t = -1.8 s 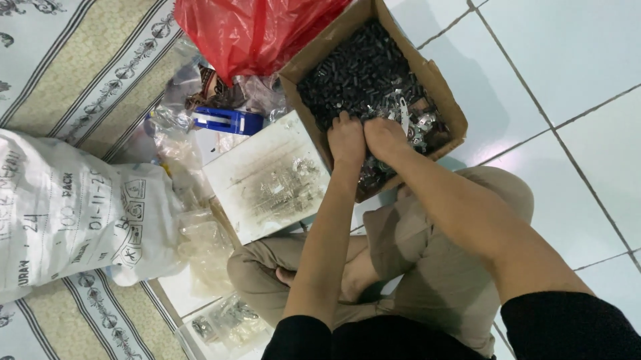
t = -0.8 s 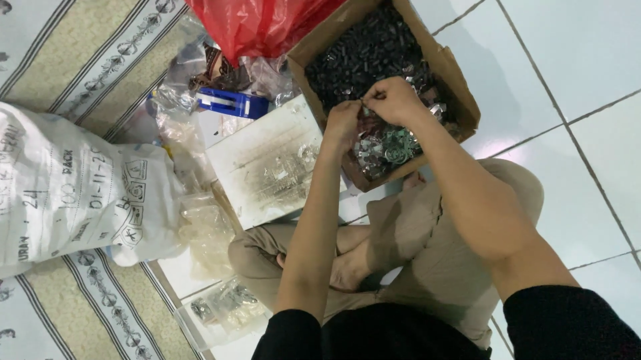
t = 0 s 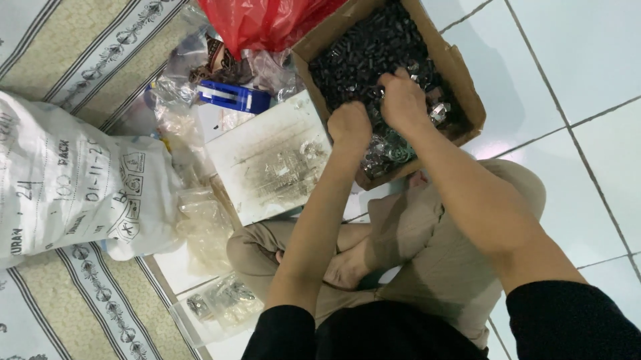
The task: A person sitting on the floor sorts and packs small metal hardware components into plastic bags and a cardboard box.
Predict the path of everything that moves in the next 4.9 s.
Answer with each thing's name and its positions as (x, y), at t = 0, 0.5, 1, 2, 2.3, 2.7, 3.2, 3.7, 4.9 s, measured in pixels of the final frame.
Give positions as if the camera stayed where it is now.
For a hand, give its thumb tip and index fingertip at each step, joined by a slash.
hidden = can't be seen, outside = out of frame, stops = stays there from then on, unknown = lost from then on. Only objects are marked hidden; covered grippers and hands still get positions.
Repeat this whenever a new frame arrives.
left hand: (355, 117)/(356, 119) (359, 123)/(359, 127) (347, 105)/(347, 104) (346, 105)/(353, 99) (349, 101)/(356, 97) (350, 104)/(356, 100) (343, 87)/(352, 95) (354, 90)/(362, 93) (368, 122)/(371, 128)
right hand: (385, 96)/(382, 87) (370, 110)/(369, 105) (373, 107)/(372, 106) (366, 111)/(365, 109) (366, 116)/(367, 111) (381, 100)/(378, 97) (372, 116)/(370, 107) (361, 129)/(368, 125) (389, 113)/(385, 115)

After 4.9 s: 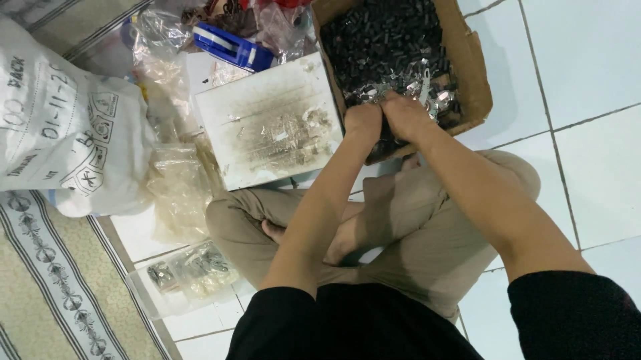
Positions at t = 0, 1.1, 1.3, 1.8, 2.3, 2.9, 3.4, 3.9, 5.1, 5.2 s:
small silver metal clips: hidden (385, 102) (388, 101) (382, 100) (374, 99) (319, 114) (270, 128) stops
left hand: (366, 119)/(368, 125) (379, 106)/(382, 98) (378, 105)/(382, 98) (386, 106)/(385, 101) (372, 103)/(376, 92) (297, 120)/(295, 110) (353, 128)/(360, 119) (365, 120)/(367, 128) (374, 112)/(376, 105) (375, 112)/(378, 107)
right hand: (393, 113)/(387, 114) (395, 100)/(397, 95) (401, 96)/(403, 90) (392, 98)/(397, 91) (382, 94)/(383, 88) (384, 97)/(385, 83) (377, 131)/(374, 118) (386, 117)/(388, 114) (406, 115)/(404, 119) (406, 114)/(402, 120)

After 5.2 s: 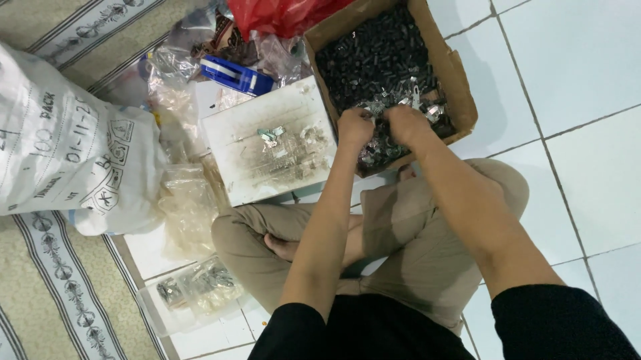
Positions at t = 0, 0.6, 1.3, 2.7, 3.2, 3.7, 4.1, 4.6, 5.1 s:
left hand: (367, 120)/(370, 116) (372, 116)/(371, 112) (311, 127)/(313, 122) (370, 122)/(375, 114) (372, 128)/(378, 123) (375, 125)/(375, 121) (367, 121)/(355, 111) (368, 125)/(368, 120) (369, 121)/(359, 111)
right hand: (396, 122)/(393, 127) (382, 114)/(382, 108) (401, 107)/(399, 98) (405, 122)/(402, 125) (407, 123)/(403, 130) (392, 116)/(395, 106) (389, 121)/(391, 112) (389, 116)/(386, 127) (386, 110)/(387, 111)

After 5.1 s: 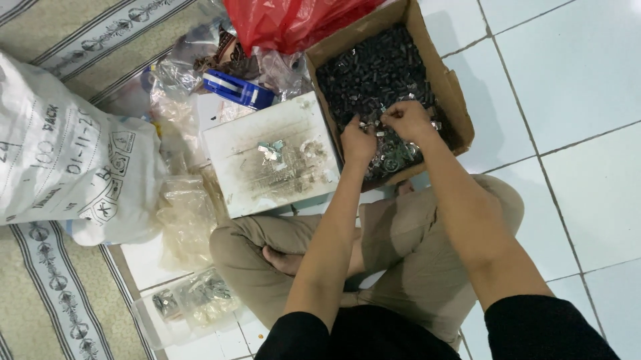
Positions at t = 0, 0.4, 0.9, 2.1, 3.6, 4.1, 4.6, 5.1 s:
small silver metal clip: hidden (373, 127) hidden (256, 133) stops
left hand: (369, 127)/(359, 118) (367, 122)/(374, 120) (297, 131)/(301, 125) (366, 128)/(364, 113) (363, 134)/(365, 135) (371, 127)/(371, 127) (374, 118)/(374, 118) (365, 118)/(365, 107)
right hand: (385, 117)/(386, 118) (378, 115)/(378, 115) (397, 97)/(398, 95) (397, 113)/(396, 109) (398, 117)/(401, 119) (386, 117)/(389, 113) (378, 122)/(383, 119) (396, 133)/(397, 123)

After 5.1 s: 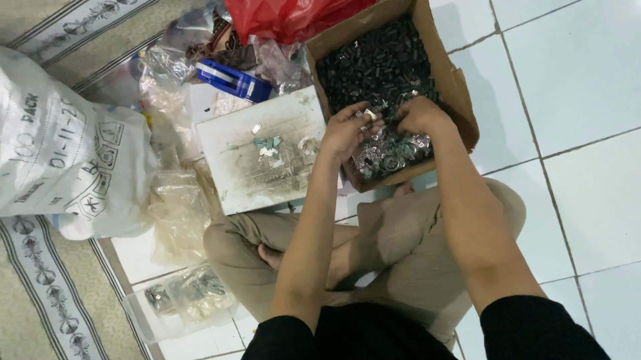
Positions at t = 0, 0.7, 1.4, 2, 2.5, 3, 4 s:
small silver metal clips: (369, 116) (318, 126) (268, 136) stops
left hand: (368, 115)/(368, 104) (284, 138)/(275, 123) (367, 126)/(368, 126) (363, 109)/(367, 111) (366, 137)/(367, 141) (378, 128)/(377, 127) (365, 107)/(372, 109)
right hand: (399, 130)/(399, 120) (390, 130)/(378, 123) (394, 108)/(394, 104) (393, 122)/(391, 116) (392, 125)/(389, 129) (385, 121)/(389, 111) (372, 107)/(373, 103)

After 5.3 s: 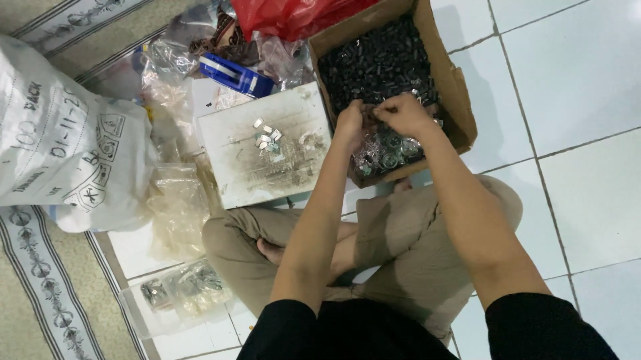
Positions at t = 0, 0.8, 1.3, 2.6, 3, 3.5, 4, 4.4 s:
left hand: (368, 95)/(367, 104) (272, 130)/(272, 124) (344, 136)/(341, 126) (378, 154)/(378, 159) (376, 145)/(375, 151) (382, 115)/(390, 114) (380, 111)/(380, 116) (374, 113)/(374, 121)
right hand: (379, 114)/(378, 113) (368, 148)/(368, 137) (370, 150)/(376, 155) (392, 133)/(383, 127) (396, 121)/(395, 117) (390, 118)/(395, 114) (389, 115)/(390, 114) (396, 122)/(394, 120)

